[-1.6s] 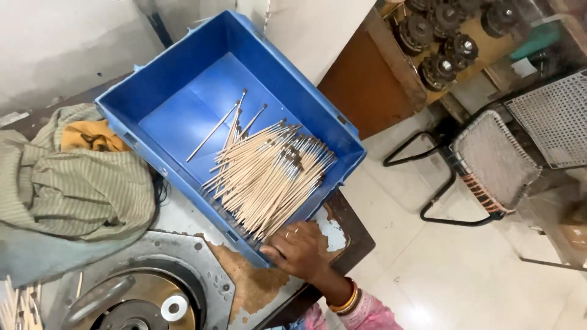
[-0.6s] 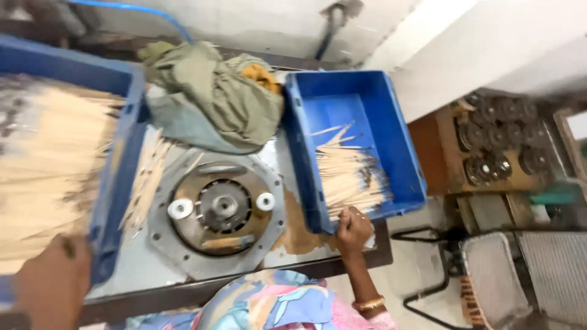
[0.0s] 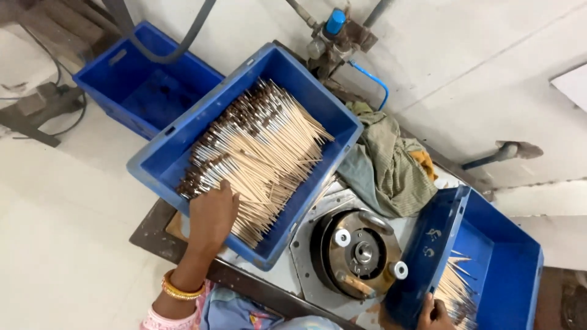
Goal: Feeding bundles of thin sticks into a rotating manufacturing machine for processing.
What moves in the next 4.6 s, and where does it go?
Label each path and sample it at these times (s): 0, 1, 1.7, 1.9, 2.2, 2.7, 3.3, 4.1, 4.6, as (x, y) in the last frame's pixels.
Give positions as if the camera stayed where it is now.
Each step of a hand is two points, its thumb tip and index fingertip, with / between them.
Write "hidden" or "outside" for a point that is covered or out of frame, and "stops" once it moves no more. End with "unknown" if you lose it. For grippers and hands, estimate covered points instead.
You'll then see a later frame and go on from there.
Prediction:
small blue plastic bin: (472, 270) (460, 236) (475, 248) (478, 249) (481, 248) (482, 247) (481, 239) (489, 253) (489, 253)
large blue plastic bin: (248, 154) (272, 195) stops
thick bundle of wooden brush sticks: hidden hidden (226, 157) (235, 155) (244, 149) (275, 128) (215, 117) (338, 308) (338, 300)
left hand: (240, 192)/(225, 189) (254, 169)/(273, 140) (242, 163)/(244, 147) (250, 165)/(255, 146) (260, 150)/(267, 140) (282, 139)/(277, 119) (234, 121)/(209, 115) (348, 290)/(347, 274) (352, 300)/(349, 268)
right hand: (429, 292)/(427, 301) (404, 272)/(427, 263) (419, 283)/(441, 272) (421, 280)/(444, 275) (425, 280)/(447, 276) (426, 277)/(446, 274) (425, 270)/(447, 269) (345, 267)/(342, 253) (359, 270)/(362, 256)

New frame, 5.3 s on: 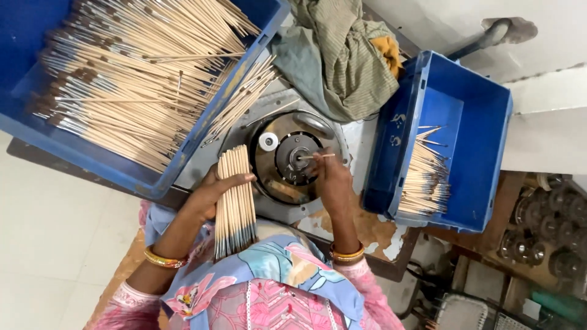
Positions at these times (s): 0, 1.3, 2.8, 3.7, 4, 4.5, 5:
thick bundle of wooden brush sticks: (235, 200) (225, 179) (251, 199) (232, 196) (249, 195) (238, 191) (247, 194)
small bunch of wooden brush sticks: (316, 157) (341, 162) (300, 176) (308, 153) (310, 170) (315, 156) (314, 183)
left hand: (244, 177)/(245, 171) (238, 168)/(239, 157) (271, 202)/(269, 177) (251, 183)/(247, 170) (270, 194)/(269, 169) (251, 181)/(250, 172) (265, 192)/(264, 169)
right hand: (325, 162)/(325, 161) (332, 160)/(326, 162) (303, 180)/(308, 174) (311, 163)/(310, 154) (305, 177)/(303, 167) (315, 164)/(317, 157) (317, 188)/(313, 183)

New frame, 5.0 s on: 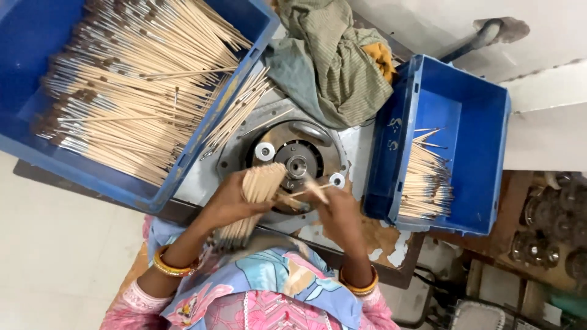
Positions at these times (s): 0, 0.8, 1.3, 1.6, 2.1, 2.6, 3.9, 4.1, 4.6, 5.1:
small bunch of wooden brush sticks: (317, 192) (319, 195) (310, 166) (315, 189) (308, 164) (312, 159) (291, 190) (342, 176) (317, 170) (303, 163)
left hand: (269, 202)/(268, 178) (276, 201)/(274, 181) (260, 193)/(256, 177) (275, 202)/(277, 177) (259, 196)/(256, 183) (269, 191)/(266, 177) (272, 207)/(271, 187) (272, 201)/(268, 186) (268, 200)/(266, 183) (262, 187)/(262, 177)
right hand: (321, 197)/(316, 192) (325, 203)/(318, 192) (313, 173)/(311, 164) (317, 197)/(316, 186) (309, 174)/(311, 163) (325, 178)/(326, 163) (296, 202)/(298, 192) (321, 182)/(325, 179) (314, 177)/(313, 170) (318, 176)/(319, 160)

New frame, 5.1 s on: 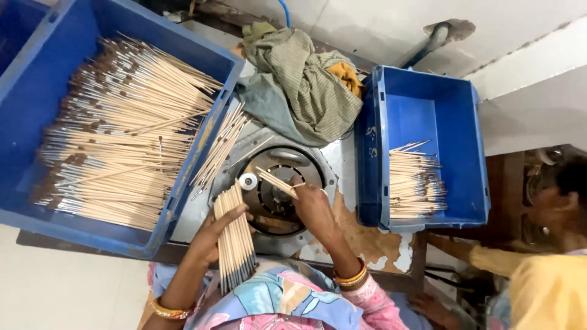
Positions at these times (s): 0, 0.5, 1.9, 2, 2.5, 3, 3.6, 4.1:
thick bundle of wooden brush sticks: (234, 238) (245, 233) (232, 237) (238, 238) (234, 235) (240, 236) (233, 244) (236, 236)
small bunch of wooden brush sticks: (280, 184) (266, 216) (283, 189) (289, 194) (282, 186) (283, 213) (290, 196) (289, 188)
left hand: (245, 215)/(245, 206) (263, 232)/(264, 215) (246, 228)/(242, 214) (254, 229)/(252, 213) (246, 222)/(244, 213) (263, 230)/(260, 209) (248, 231)/(247, 217) (247, 220)/(247, 212)
right hand: (297, 194)/(295, 179) (281, 224)/(279, 212) (291, 198)/(287, 189) (284, 212)/(280, 196) (296, 198)/(294, 182) (290, 225)/(290, 216) (287, 209)/(281, 196) (304, 200)/(302, 186)

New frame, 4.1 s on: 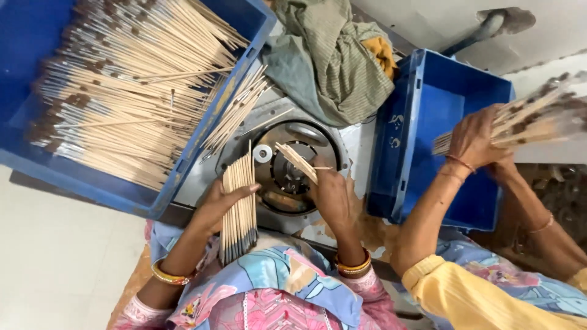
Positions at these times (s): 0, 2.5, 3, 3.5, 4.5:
thick bundle of wooden brush sticks: (238, 206) hidden hidden (213, 227) (233, 224)
small bunch of wooden brush sticks: (299, 163) (297, 188) (289, 184) (280, 180) (317, 189)
right hand: (313, 178)/(313, 163) (306, 194)/(302, 177) (276, 210)/(279, 200) (302, 195)/(298, 179) (301, 190)/(302, 184)

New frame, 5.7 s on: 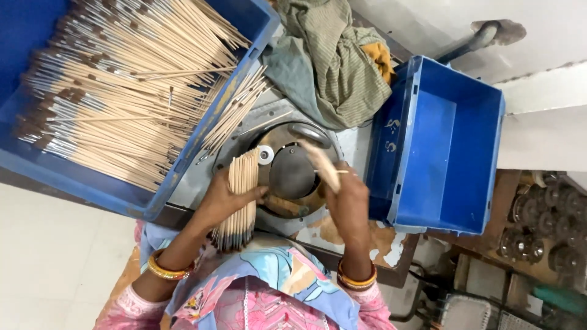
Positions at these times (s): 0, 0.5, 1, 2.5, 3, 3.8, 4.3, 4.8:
thick bundle of wooden brush sticks: (238, 200) (237, 209) (237, 209) (244, 194) (237, 208) (235, 210) (246, 206) (241, 211)
small bunch of wooden brush sticks: (324, 168) (310, 182) (301, 170) (346, 182) (307, 172) (300, 169) (307, 173) (320, 175)
left hand: (265, 198)/(259, 186) (257, 204)/(255, 187) (253, 193)/(250, 185) (266, 197)/(260, 185) (255, 207)/(253, 196) (249, 205)/(247, 193) (264, 203)/(260, 189) (257, 210)/(255, 198)
right hand: (320, 187)/(324, 169) (295, 187)/(295, 174) (310, 181)/(312, 168) (325, 190)/(326, 175) (307, 184)/(309, 169) (307, 177)/(307, 167) (317, 184)/(318, 172) (310, 182)/(310, 178)

